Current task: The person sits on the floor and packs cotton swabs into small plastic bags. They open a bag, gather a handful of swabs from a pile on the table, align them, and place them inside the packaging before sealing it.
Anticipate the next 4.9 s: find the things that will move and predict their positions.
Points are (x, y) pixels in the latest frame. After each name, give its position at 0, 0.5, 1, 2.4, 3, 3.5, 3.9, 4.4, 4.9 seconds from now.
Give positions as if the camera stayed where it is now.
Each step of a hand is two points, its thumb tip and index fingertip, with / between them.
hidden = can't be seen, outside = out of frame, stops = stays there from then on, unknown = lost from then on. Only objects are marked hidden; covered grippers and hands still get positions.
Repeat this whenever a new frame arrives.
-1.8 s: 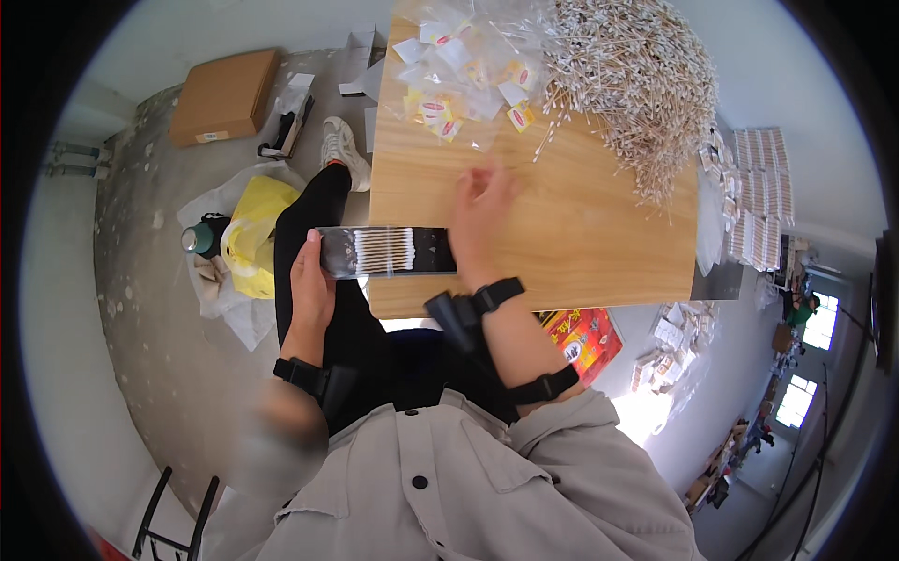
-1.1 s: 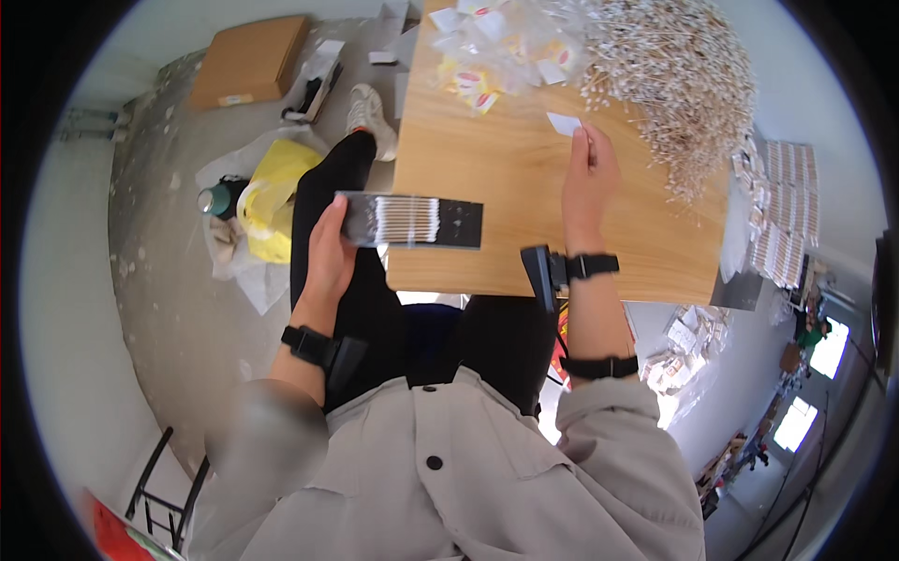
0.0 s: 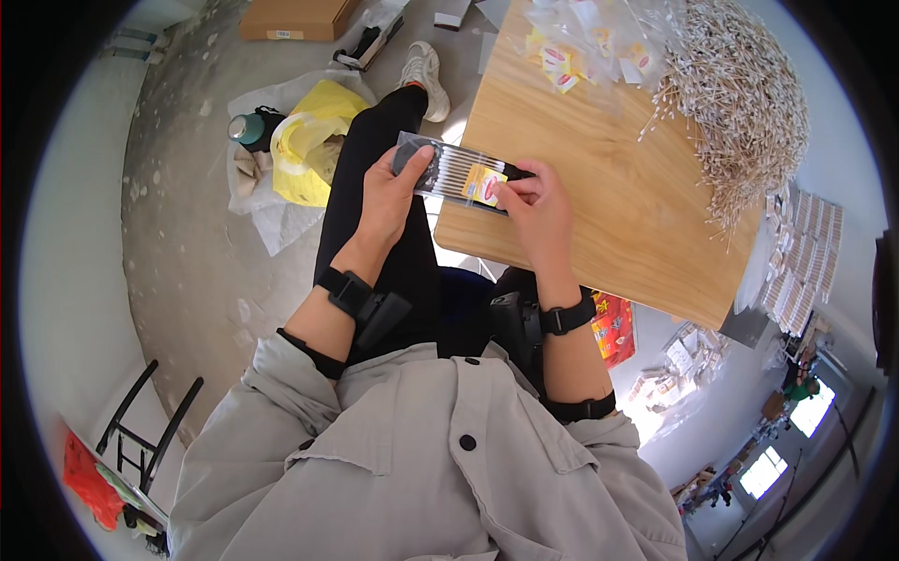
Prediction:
yellow and white label card: (485, 185) (477, 179) (465, 179) (451, 175) stops
bunch of cotton swabs: hidden hidden hidden (614, 186) (615, 191) (601, 161) (608, 167) (617, 174) (615, 170)
left hand: (427, 149)/(434, 151) (421, 144)/(431, 150) (422, 140)/(429, 154) (601, 227)/(614, 176) stops
right hand: (494, 185)/(514, 167) (512, 168)/(525, 153) (508, 167)/(516, 139) (638, 137)/(651, 135) (655, 144)/(659, 137) (646, 102)/(659, 110) (640, 147)/(643, 144) (649, 148)/(651, 142) (646, 135)/(647, 131)

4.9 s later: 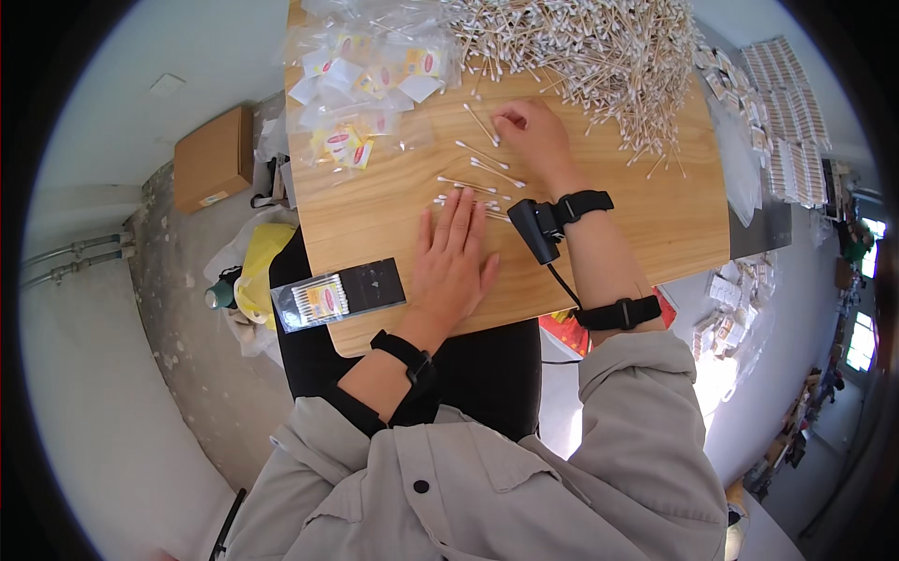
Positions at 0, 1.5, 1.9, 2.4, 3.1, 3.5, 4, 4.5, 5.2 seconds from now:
bunch of cotton swabs: (473, 191) (472, 205) (471, 210) (475, 212) (469, 211) (473, 216) (413, 269) (398, 273) (390, 272)
left hand: (494, 257)/(479, 201) (498, 260)/(481, 189) (472, 240)/(428, 175) (493, 261)/(453, 193) (478, 247)/(427, 180) (487, 252)/(458, 186) (426, 294)/(399, 242) (430, 310)/(377, 251) (436, 320)/(393, 260)
right hand: (497, 124)/(498, 119) (518, 195)/(515, 175) (537, 204)/(539, 184) (528, 218)/(522, 192) (542, 193)/(528, 168) (527, 179)/(511, 156) (440, 235)/(429, 212) (437, 232)/(440, 198) (408, 227)/(407, 201)

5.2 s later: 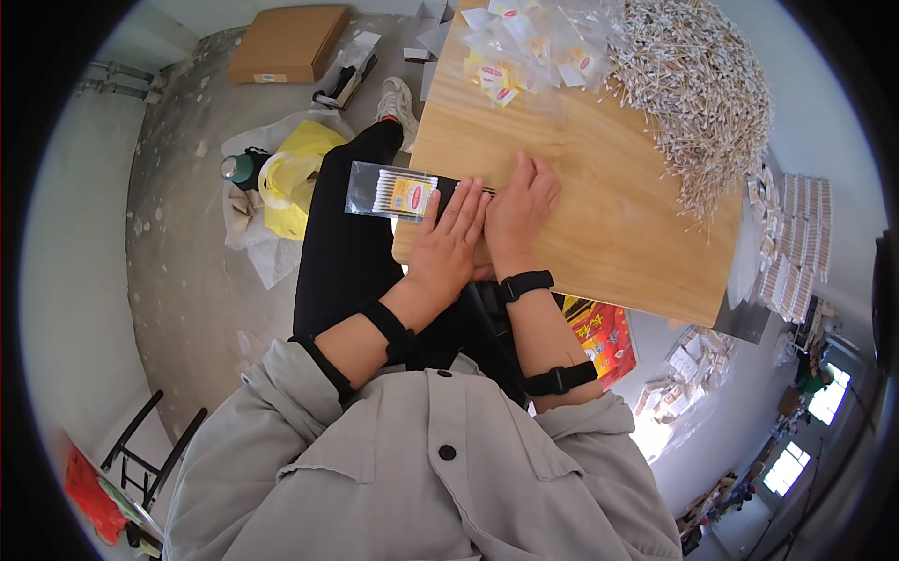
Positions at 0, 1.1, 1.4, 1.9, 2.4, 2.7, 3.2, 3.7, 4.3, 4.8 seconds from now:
bunch of cotton swabs: (471, 205) (465, 209) (470, 206) (473, 208) (472, 208) (475, 209) (474, 208) (475, 210) (459, 208) (445, 206)
left hand: (490, 266)/(484, 194) (476, 271)/(473, 197) (369, 178)/(346, 156) (373, 163)/(382, 173) (470, 235)/(480, 184) (485, 259)/(480, 187) (384, 186)/(355, 149) (377, 167)/(387, 178) stops
right hand: (508, 174)/(521, 153) (509, 179)/(519, 156) (509, 173)/(517, 151) (515, 176)/(522, 154) (513, 178)/(521, 155) (513, 179)/(523, 155) (511, 175)/(518, 153) (512, 174)/(518, 152) (497, 173)/(502, 149) (481, 170)/(487, 143)

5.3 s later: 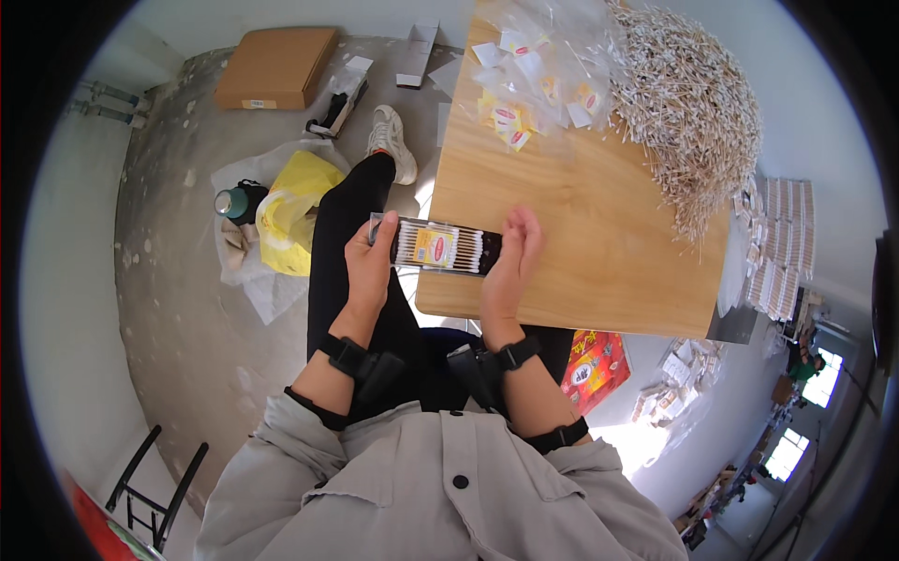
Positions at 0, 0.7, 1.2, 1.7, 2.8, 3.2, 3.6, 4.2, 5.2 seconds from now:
bunch of cotton swabs: (458, 250) (429, 247) (415, 246) (417, 246) (427, 245) stops
left hand: (389, 214)/(400, 226) (394, 216)/(404, 231) (360, 218)/(380, 225) (395, 245)/(399, 232) (573, 251)/(582, 199) (550, 263)/(556, 210) (528, 299)/(541, 245) (560, 277)/(567, 226) (563, 281)/(573, 233)
right hand: (512, 231)/(515, 209) (469, 227)/(468, 201) (466, 223)/(481, 199) (612, 114)/(648, 123) (622, 208)/(625, 194) (648, 193)/(664, 183) (598, 225)/(604, 216) (591, 193)/(596, 181) (610, 203)/(611, 194)

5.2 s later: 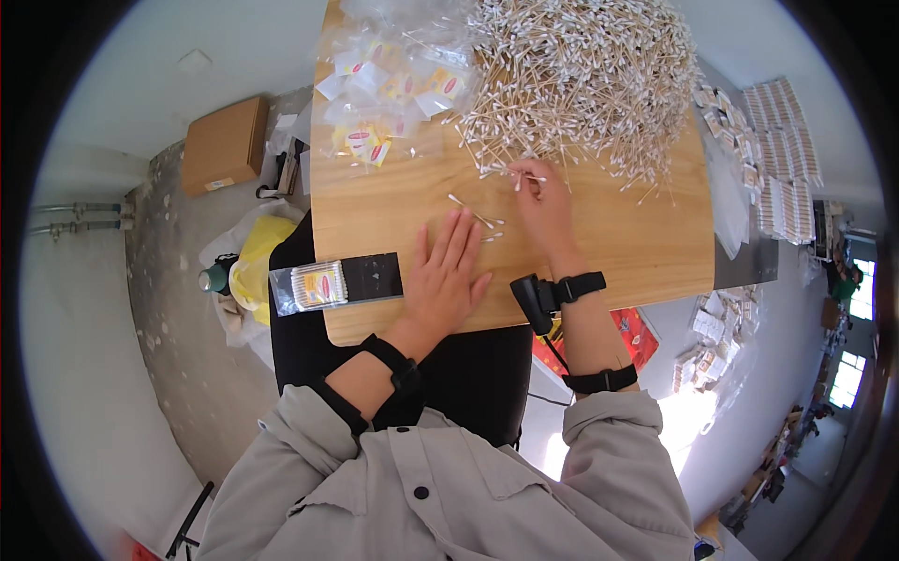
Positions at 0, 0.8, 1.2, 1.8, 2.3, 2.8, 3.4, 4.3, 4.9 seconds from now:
left hand: (485, 276)/(475, 222) (489, 296)/(479, 239) (495, 293)/(475, 231) (495, 293)/(475, 231) (495, 299)/(470, 223) (497, 299)/(476, 229) (497, 296)/(477, 227) (497, 295)/(478, 228) (490, 294)/(467, 217)
right hand: (514, 173)/(512, 163) (540, 188)/(556, 170) (494, 217)/(493, 208) (487, 209)/(489, 202) (496, 200)/(499, 192) (496, 173)/(496, 164) (543, 154)/(547, 141) (497, 170)/(498, 163) (517, 200)/(516, 188)

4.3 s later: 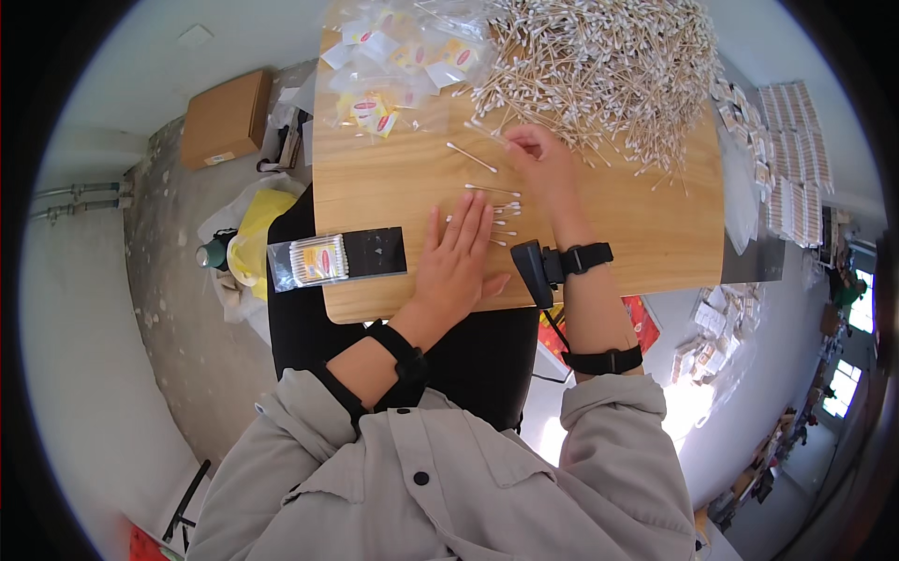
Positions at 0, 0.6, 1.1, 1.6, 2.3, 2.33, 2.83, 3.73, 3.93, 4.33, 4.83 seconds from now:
bunch of cotton swabs: (490, 213) (491, 209) (484, 207) (485, 199) stops
left hand: (502, 276)/(486, 205) (496, 274)/(475, 194) (482, 277)/(457, 200) (493, 276)/(467, 199) (492, 275)/(473, 204) stops
right hand: (507, 146)/(508, 139) (527, 178)/(526, 166) (503, 220)/(505, 211) (513, 195)/(518, 190) (512, 196)/(515, 186) (512, 197)/(515, 186) (513, 201)/(513, 196) (515, 197)/(513, 191) (514, 193)/(514, 188) (514, 198)/(515, 189) (502, 213)/(505, 210)

